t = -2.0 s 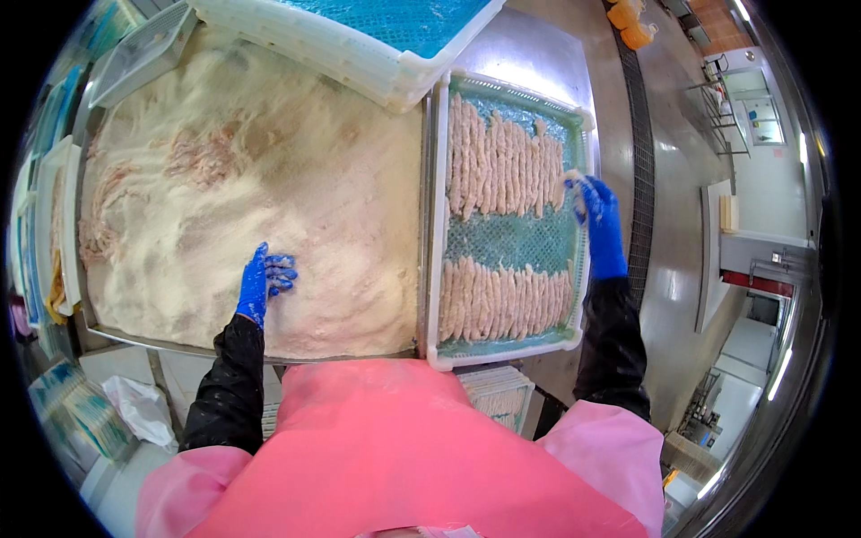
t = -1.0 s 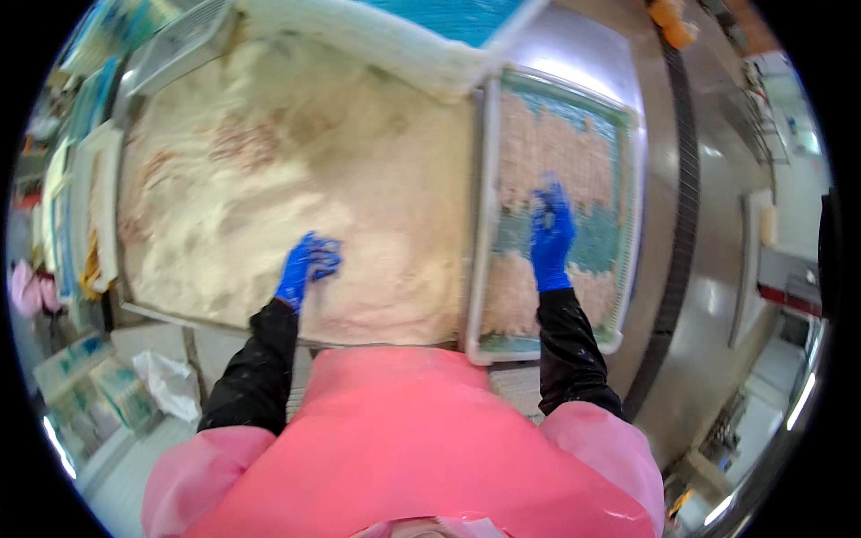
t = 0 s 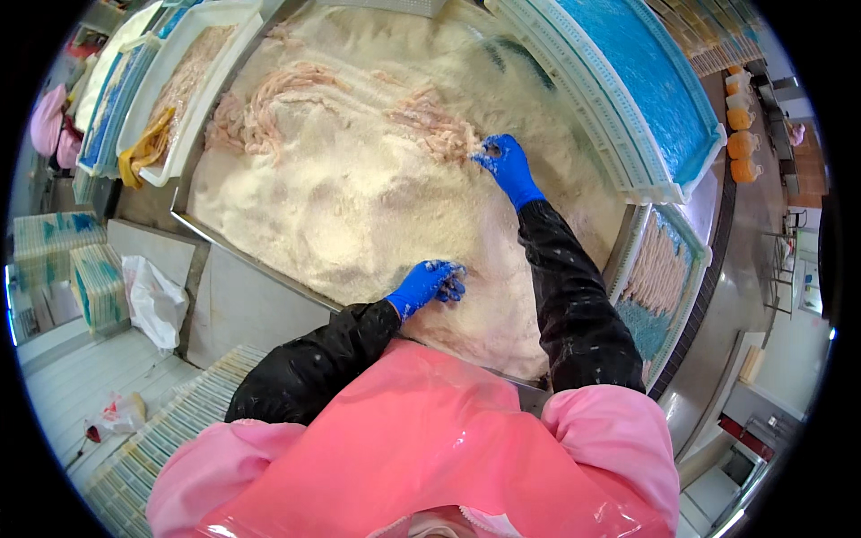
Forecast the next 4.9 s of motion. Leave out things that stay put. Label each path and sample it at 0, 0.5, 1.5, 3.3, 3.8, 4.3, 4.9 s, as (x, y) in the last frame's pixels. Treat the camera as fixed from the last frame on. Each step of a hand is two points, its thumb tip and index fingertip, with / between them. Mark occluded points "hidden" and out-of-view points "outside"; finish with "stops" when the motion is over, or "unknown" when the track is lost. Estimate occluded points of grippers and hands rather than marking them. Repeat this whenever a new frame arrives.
floured meat strip: (470, 145) (459, 212) (525, 227) (489, 245) (478, 275) (680, 310) (676, 300)
left hand: (454, 267)/(463, 275) (454, 266)/(463, 276) (457, 261)/(463, 248) (456, 237)/(480, 242) (477, 245)/(508, 256) (472, 242)/(484, 262) (478, 246)/(487, 263)
right hand: (472, 158)/(485, 146) (491, 229)/(494, 223) (539, 215)/(522, 203) (455, 254)/(474, 232) (495, 266)/(500, 256) (680, 315)/(681, 309) (683, 286)/(685, 276)

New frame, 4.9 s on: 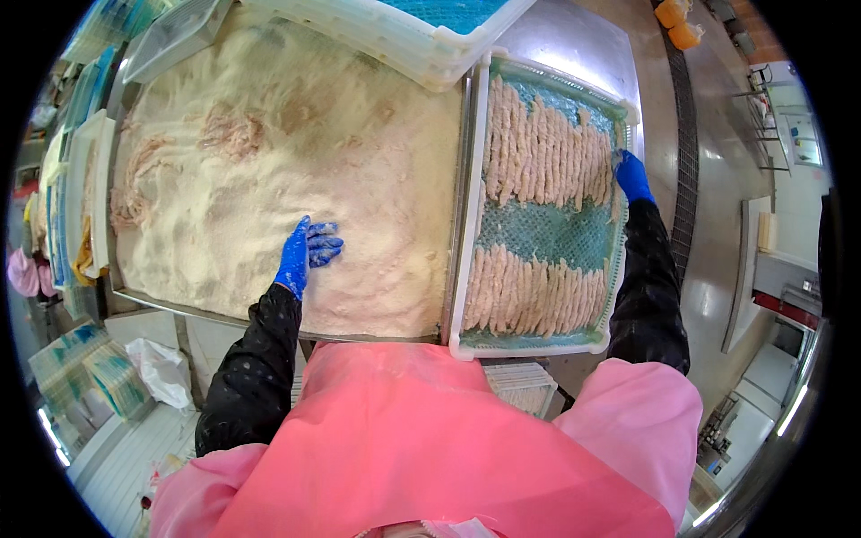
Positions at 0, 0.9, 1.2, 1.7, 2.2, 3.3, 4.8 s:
floured meat strip: hidden hidden hidden hidden (273, 145) (310, 246) hidden
left hand: (306, 217)/(332, 227) (267, 242)/(281, 230) (240, 227)/(244, 204) (270, 224)/(276, 212) (219, 230)/(218, 217) (287, 227)/(312, 217) (301, 221)/(326, 236)
right hand: (619, 162)/(617, 149) (298, 186)/(292, 190) (325, 190)/(319, 175) (297, 144)/(301, 133) (291, 170)/(296, 162) (307, 234)/(318, 201) (604, 184)/(612, 169)

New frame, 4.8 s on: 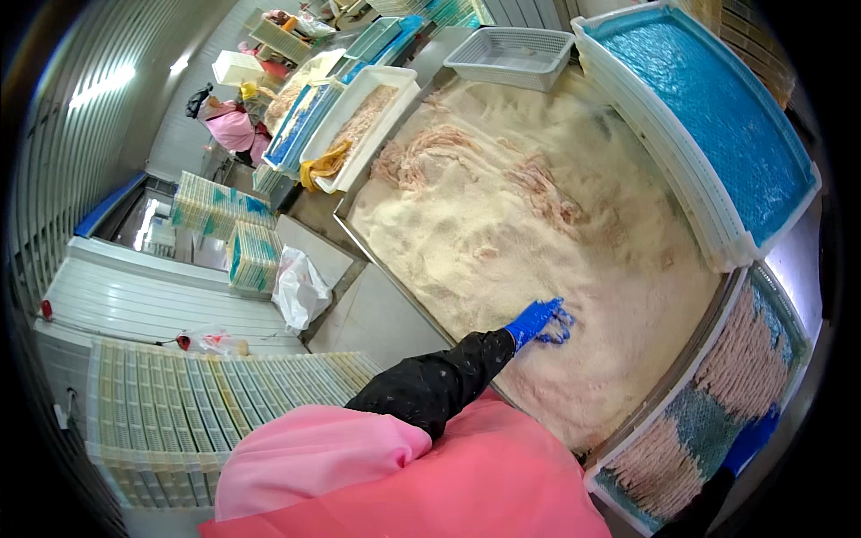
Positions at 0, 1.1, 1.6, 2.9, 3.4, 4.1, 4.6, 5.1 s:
white tray with blue mesh liner: (706, 118) (706, 118) (706, 118) (706, 118) (700, 102) (791, 233) (750, 461) (723, 424)
floured meat strip: hidden (577, 244) (571, 299) (567, 315) (542, 314) (549, 319) (543, 323) (542, 323)
left hand: (561, 298)/(569, 323) (544, 315)/(553, 323) (541, 252)/(543, 237) (570, 296)/(595, 310) (535, 298)/(555, 299) (549, 304)/(568, 314) (553, 308)/(564, 323) (555, 309)/(566, 322)
right hand: (761, 414)/(773, 403) (577, 271)/(586, 268) (602, 328)/(614, 313) (560, 321)/(582, 301) (777, 214)/(774, 217) (763, 462)/(771, 446) outside (621, 500)/(631, 507)

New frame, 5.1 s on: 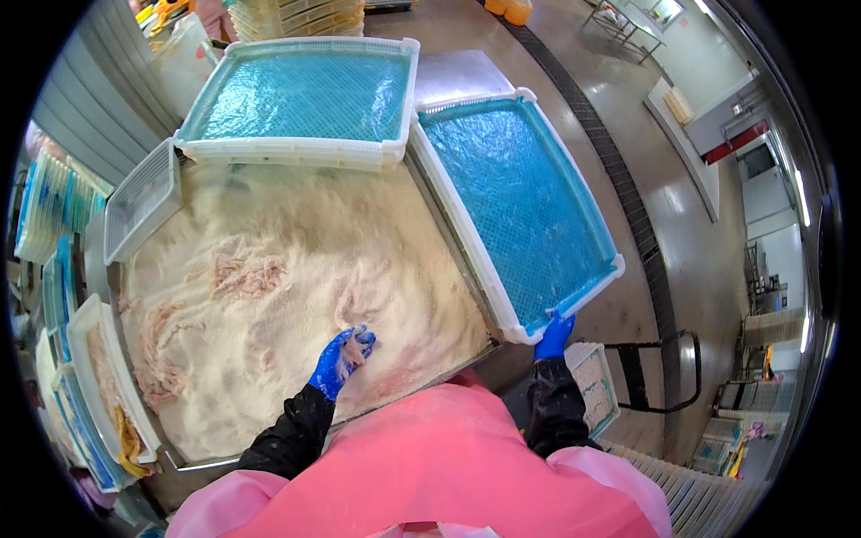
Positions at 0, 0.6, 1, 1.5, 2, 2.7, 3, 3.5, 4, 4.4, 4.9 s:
floured meat strip: (352, 347) (360, 316) (430, 295) (463, 140) (453, 191) hidden hidden hidden hidden hidden hidden
floured meat strip: hidden hidden hidden hidden hidden hidden (283, 268) (364, 309) (348, 329) (268, 373) (275, 368)
left hand: (346, 331)/(362, 326) (374, 341)/(370, 325) (346, 330)/(346, 317) (323, 331)/(324, 322) (326, 331)/(326, 323) (330, 346)/(333, 335) (335, 342)/(339, 328) (326, 344)/(328, 332) (315, 310)/(339, 291) (272, 375)/(266, 363) (251, 371)/(253, 349)
right hand: (551, 311)/(561, 302) (396, 324)/(392, 322) (422, 276)/(409, 284) (475, 152)/(473, 157) (433, 137)/(431, 130) (294, 267)/(282, 263) (294, 268)/(287, 263) (384, 293)/(381, 287) (339, 303)/(334, 280) (271, 349)/(256, 347) (300, 354)/(296, 344)

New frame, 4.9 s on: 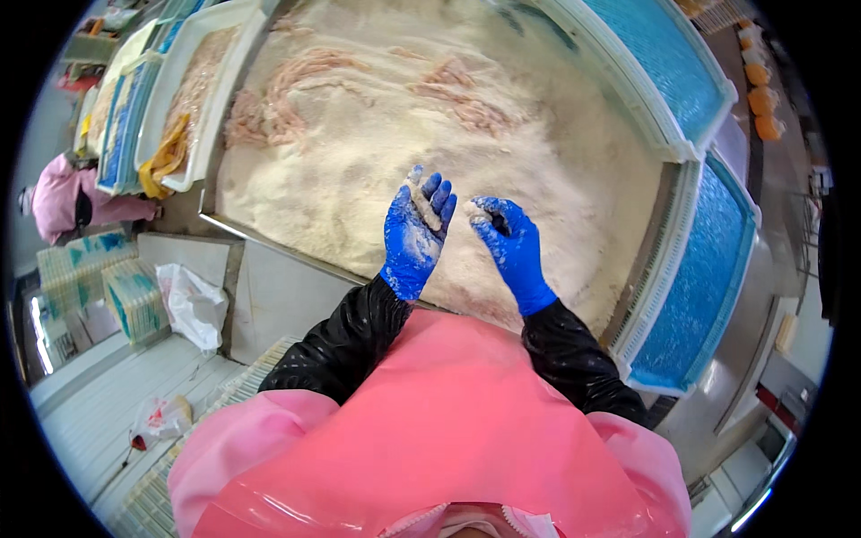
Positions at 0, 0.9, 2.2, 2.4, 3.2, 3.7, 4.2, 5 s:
floured meat strip: (425, 204) (589, 243) (645, 337) hidden hidden hidden hidden hidden
floured meat strip: hidden hidden hidden hidden (495, 125) (500, 228) (499, 255) (723, 221)
left hand: (403, 188)/(420, 168) (584, 239)/(588, 208) (549, 235)/(541, 202) (486, 223)/(477, 195) (456, 219)/(470, 211) (448, 193)/(445, 170) (485, 229)/(498, 220) (476, 209)/(497, 230)
right hand: (477, 219)/(481, 207) (609, 272)/(606, 226) (656, 334)/(665, 306) (558, 278)/(568, 247) (508, 142)/(515, 137) (535, 266)/(539, 252) (509, 239)/(526, 211) (717, 225)/(715, 218)

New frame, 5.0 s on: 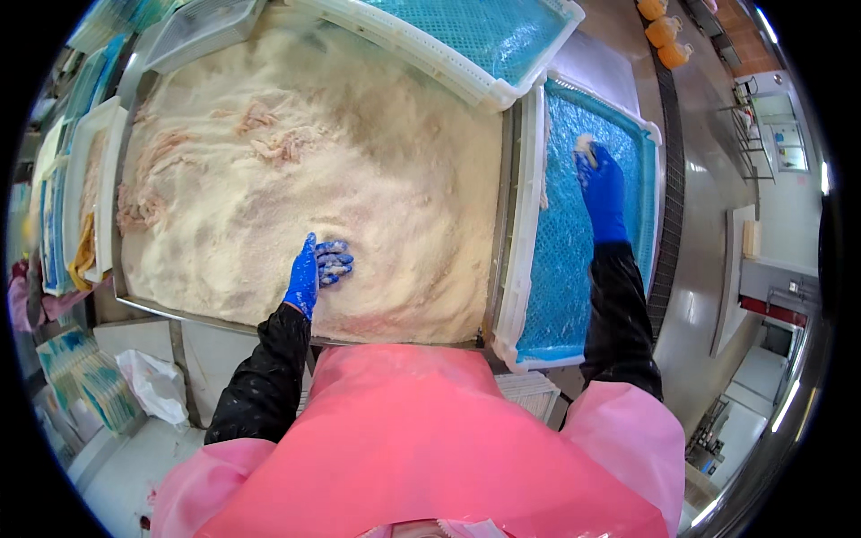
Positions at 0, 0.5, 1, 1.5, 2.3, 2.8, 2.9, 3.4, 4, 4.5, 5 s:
floured meat strip: (585, 148) (552, 149) (546, 147) hidden hidden hidden hidden hidden hidden hidden hidden
floured meat strip: hidden hidden hidden (275, 146) (335, 219) (309, 256) (307, 256) (296, 252) (284, 249) (289, 248) (293, 242)
floured meat strip: hidden hidden hidden hidden hidden hidden hidden (343, 188) (380, 186) (388, 192) (388, 192)
floured meat strip: hidden hidden hidden hidden hidden hidden hidden hidden hidden (349, 228) (323, 248)
left hand: (311, 234)/(342, 247) (311, 231)/(340, 247) (321, 251)/(338, 253) (316, 251)/(334, 256) (314, 198)/(325, 187) (299, 238)/(311, 225) (296, 245)/(305, 231) (273, 229)/(278, 216) (266, 230)/(287, 216) (273, 233)/(289, 215) (276, 230)/(296, 209)
right hand: (580, 155)/(580, 149) (561, 121)/(563, 116) (370, 183)/(365, 161) (285, 151)/(285, 141) (343, 214)/(344, 191) (321, 138)/(330, 120) (324, 153)/(330, 140) (379, 189)/(382, 186) (388, 190)/(388, 176) (384, 231)/(371, 214) (320, 254)/(319, 241)

